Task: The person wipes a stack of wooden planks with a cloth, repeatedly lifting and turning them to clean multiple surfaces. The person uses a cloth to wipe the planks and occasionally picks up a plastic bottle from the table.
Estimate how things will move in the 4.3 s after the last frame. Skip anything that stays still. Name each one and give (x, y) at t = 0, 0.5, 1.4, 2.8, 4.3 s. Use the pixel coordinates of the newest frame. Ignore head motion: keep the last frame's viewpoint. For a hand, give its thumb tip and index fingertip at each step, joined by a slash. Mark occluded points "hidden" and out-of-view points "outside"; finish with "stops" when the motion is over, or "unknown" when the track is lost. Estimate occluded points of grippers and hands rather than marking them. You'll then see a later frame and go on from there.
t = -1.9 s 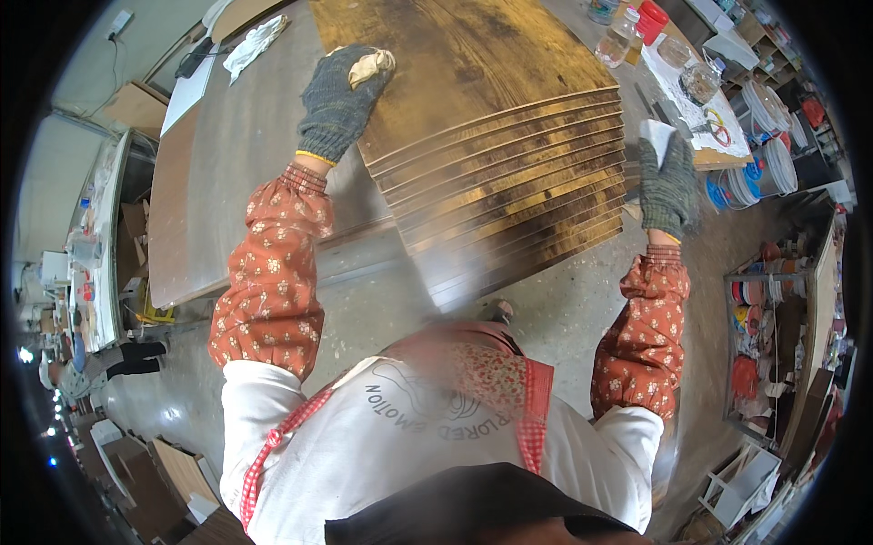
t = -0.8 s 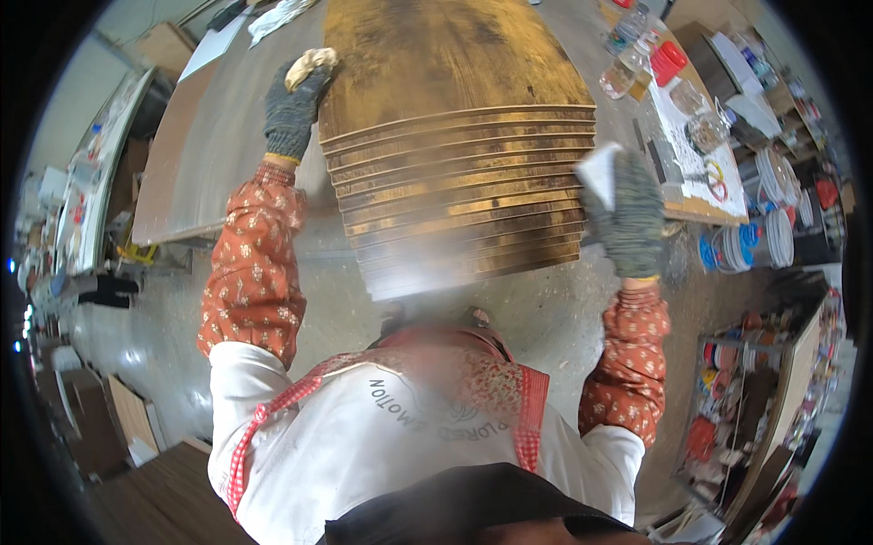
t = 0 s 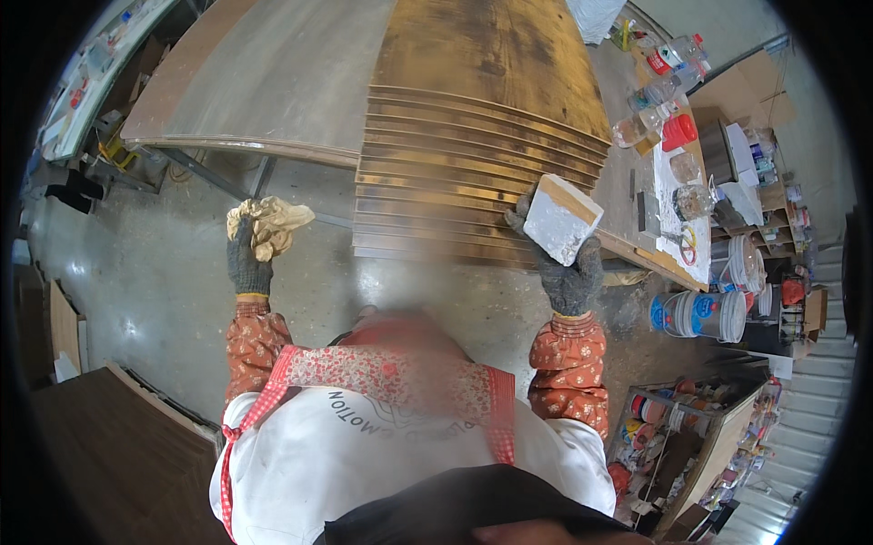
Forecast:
crumpled beige cloth: (271, 222) (269, 246) (298, 289) (302, 289) (313, 272)
white sanding block: (562, 218) (469, 204) (624, 227) (623, 240) (541, 243)
left hand: (265, 239)/(249, 213) (261, 262)/(249, 238) (288, 297)/(275, 279) (296, 302)/(284, 280) (297, 267)/(297, 251)
right hand: (595, 243)/(560, 198) (464, 234)/(482, 179) (615, 244)/(629, 207) (613, 258)/(632, 227) (528, 266)/(557, 230)

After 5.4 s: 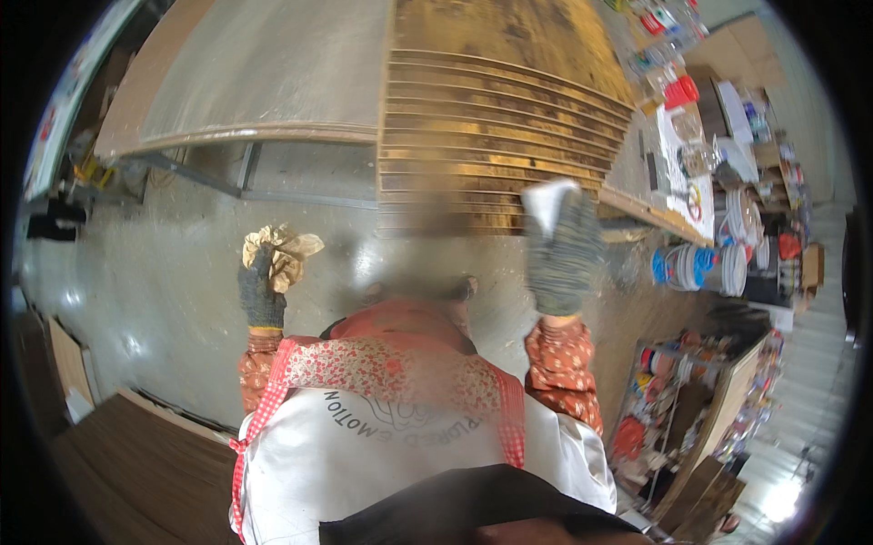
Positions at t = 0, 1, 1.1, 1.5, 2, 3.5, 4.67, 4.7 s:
crumpled beige cloth: (284, 253) (351, 206) (354, 206) (360, 208) (347, 226) (314, 233) (310, 254) (310, 253)
white sanding block: (550, 204) (520, 195) (586, 205) (588, 177) (368, 151) (402, 214) (453, 228) (482, 229)
left hand: (265, 243)/(270, 231) (364, 215)/(360, 188) (371, 220)/(365, 189) (376, 215)/(369, 189) (370, 224)/(355, 194) (312, 229)/(303, 212) (307, 252)/(292, 235) (308, 252)/(293, 235)
right hand: (530, 224)/(570, 194) (485, 210)/(519, 179) (561, 205)/(597, 191) (566, 181)/(608, 171) (366, 182)/(392, 129) (388, 245)/(414, 205) (426, 250)/(457, 217) (448, 247)/(488, 216)

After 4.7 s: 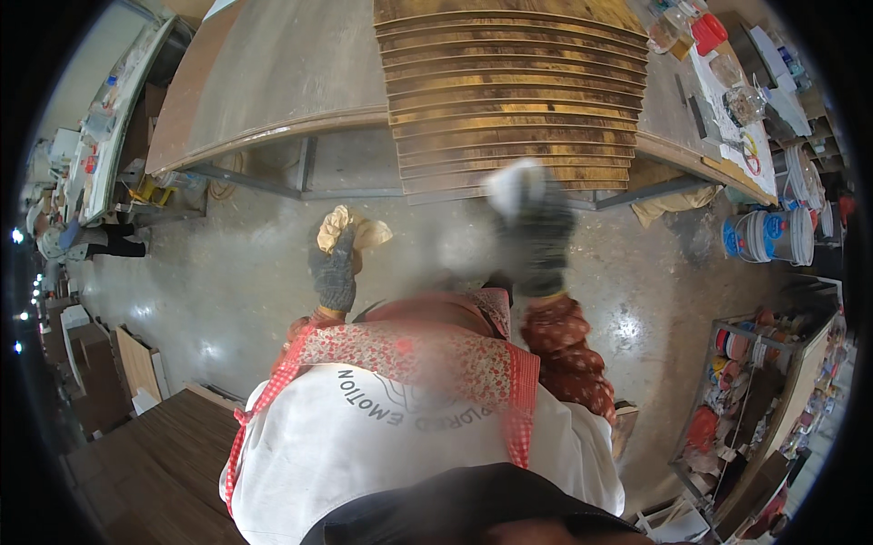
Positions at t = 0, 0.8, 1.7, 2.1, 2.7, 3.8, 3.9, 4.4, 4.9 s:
crumpled beige cloth: (352, 232) (363, 224) (364, 223) (349, 232) (357, 231) (357, 217) (347, 210) (429, 194) (546, 164)
white sanding block: (514, 187) (645, 193) (638, 190) (475, 207) (501, 216) (516, 209) (586, 205) (643, 204) (622, 182)
left hand: (350, 231)/(334, 217) (362, 213)/(350, 199) (362, 220)/(350, 199) (351, 229)/(338, 214) (360, 232)/(347, 214) (368, 216)/(355, 199) (360, 211)/(345, 192) (439, 221)/(459, 201) (572, 206)/(597, 194)
right hand: (484, 211)/(517, 171) (626, 189)/(660, 186) (621, 193)/(657, 185) (457, 238)/(477, 192) (476, 246)/(505, 204) (500, 227)/(526, 193) (558, 212)/(607, 192) (623, 204)/(664, 195) (604, 195)/(636, 170)

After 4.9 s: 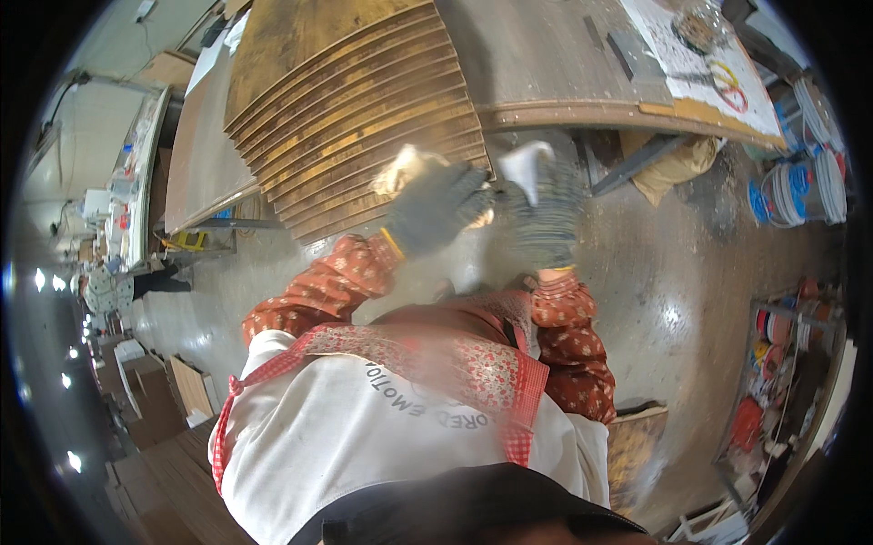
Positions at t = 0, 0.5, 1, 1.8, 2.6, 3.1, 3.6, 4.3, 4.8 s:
crumpled beige cloth: (416, 177) (323, 213) (422, 176) (418, 188) (426, 173) (422, 189) (449, 170) (436, 178) (423, 144)
white sanding block: (527, 168) (533, 138) (607, 135) outside outside outside outside outside outside
left hand: (462, 211)/(487, 191) (351, 215)/(330, 190) (466, 177)/(460, 147) (465, 165)/(438, 142) (474, 133)/(445, 123) (438, 141)/(421, 143) (485, 138)/(457, 130) (480, 140)/(454, 133) (467, 113)/(426, 99)
right hand: (508, 188)/(542, 149) (520, 165)/(538, 118) (593, 159)/(615, 114) (424, 11)/outside outside outside outside outside outside

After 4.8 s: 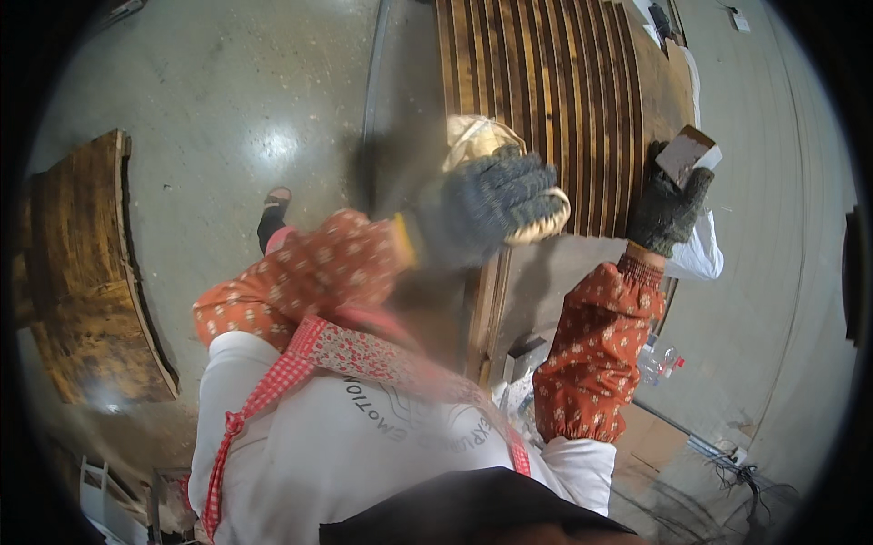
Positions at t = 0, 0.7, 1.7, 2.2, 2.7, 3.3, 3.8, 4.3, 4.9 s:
crumpled beige cloth: (502, 163) outside outside (603, 43) (603, 178) (608, 206) (628, 268) (608, 279) (650, 210)
white sanding block: (687, 155) (678, 172) (671, 178) (669, 173) (666, 155) (673, 215) hidden hidden hidden
left hand: (523, 219)/(553, 189) outside (610, 3)/outside (600, 83)/(631, 77) (579, 218)/(625, 220) (588, 215)/(620, 221) (615, 282)/(643, 240) (581, 246)/(600, 255) (650, 41)/(649, 38)
right hand: (697, 167)/(689, 147) (698, 191)/(673, 163) (690, 198)/(673, 169) (691, 202)/(676, 165) (686, 184)/(670, 147) (647, 219)/(677, 221) (575, 356)/(600, 380) (615, 282)/(625, 284) (649, 196)/(661, 217)

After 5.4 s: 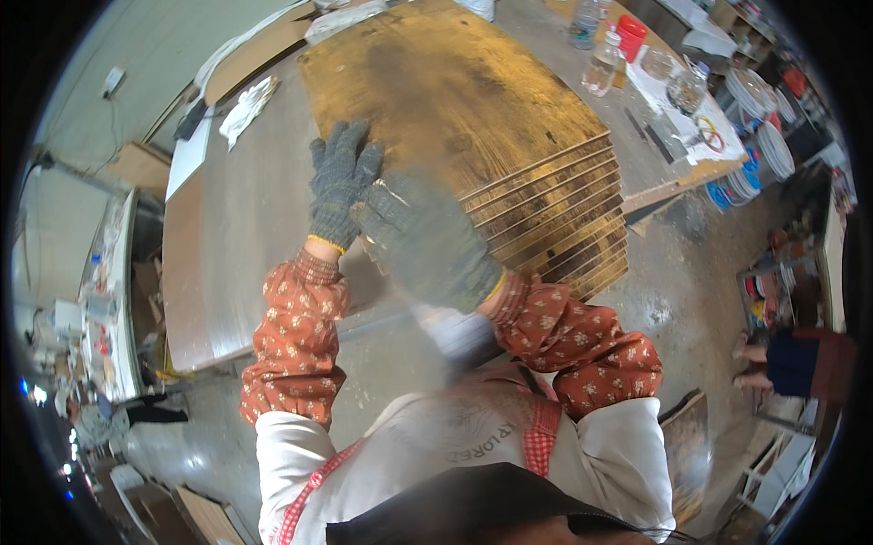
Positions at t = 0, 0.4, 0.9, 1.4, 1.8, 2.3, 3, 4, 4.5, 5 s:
crumpled beige cloth: (371, 225) (494, 155) (579, 150) (604, 151) (614, 133) (551, 176) (604, 207) (625, 228) (632, 240) (631, 257)
left hand: (379, 156)/(374, 132) (388, 147)/(379, 126) (382, 149)/(376, 128) (381, 147)/(376, 130) (379, 148)/(373, 130) (378, 146)/(375, 129) (374, 143)/(374, 127) (367, 140)/(363, 123) (368, 140)/(363, 119) (361, 135)/(357, 119)
right hand: (405, 237)/(385, 208) (477, 192)/(471, 157) (528, 173)/(529, 138) (557, 168)/(567, 132) (588, 158)/(599, 124) (503, 214)/(515, 186) (567, 212)/(586, 176) (591, 222)/(610, 193) (584, 240)/(595, 213) (548, 272)/(560, 247)

